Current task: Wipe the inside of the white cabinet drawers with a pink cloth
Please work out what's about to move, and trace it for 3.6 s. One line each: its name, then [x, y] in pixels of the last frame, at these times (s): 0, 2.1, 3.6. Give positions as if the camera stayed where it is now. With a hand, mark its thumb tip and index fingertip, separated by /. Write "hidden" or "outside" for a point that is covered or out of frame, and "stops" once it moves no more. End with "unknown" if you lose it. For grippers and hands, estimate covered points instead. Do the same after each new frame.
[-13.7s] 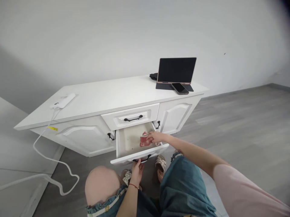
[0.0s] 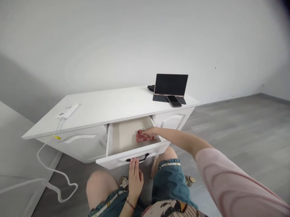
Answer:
pink patterned cloth: hidden [142, 158] [129, 164]
left hand: [138, 171]/[138, 159] [141, 167]/[137, 162] [113, 181]/[113, 178]

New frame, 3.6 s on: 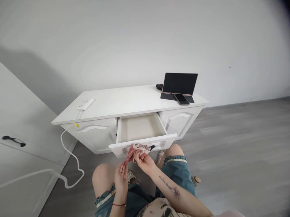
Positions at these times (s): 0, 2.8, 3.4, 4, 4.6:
pink patterned cloth: [136, 153] [167, 153] [147, 153] [146, 168] [152, 172]
left hand: [121, 166]/[121, 163] [152, 150]/[154, 147] [142, 156]/[145, 152] [144, 164]/[144, 160] [150, 167]/[151, 162]
right hand: [137, 155]/[140, 149] [164, 154]/[163, 149] [145, 156]/[147, 156] [145, 158]/[147, 161] [153, 160]/[154, 160]

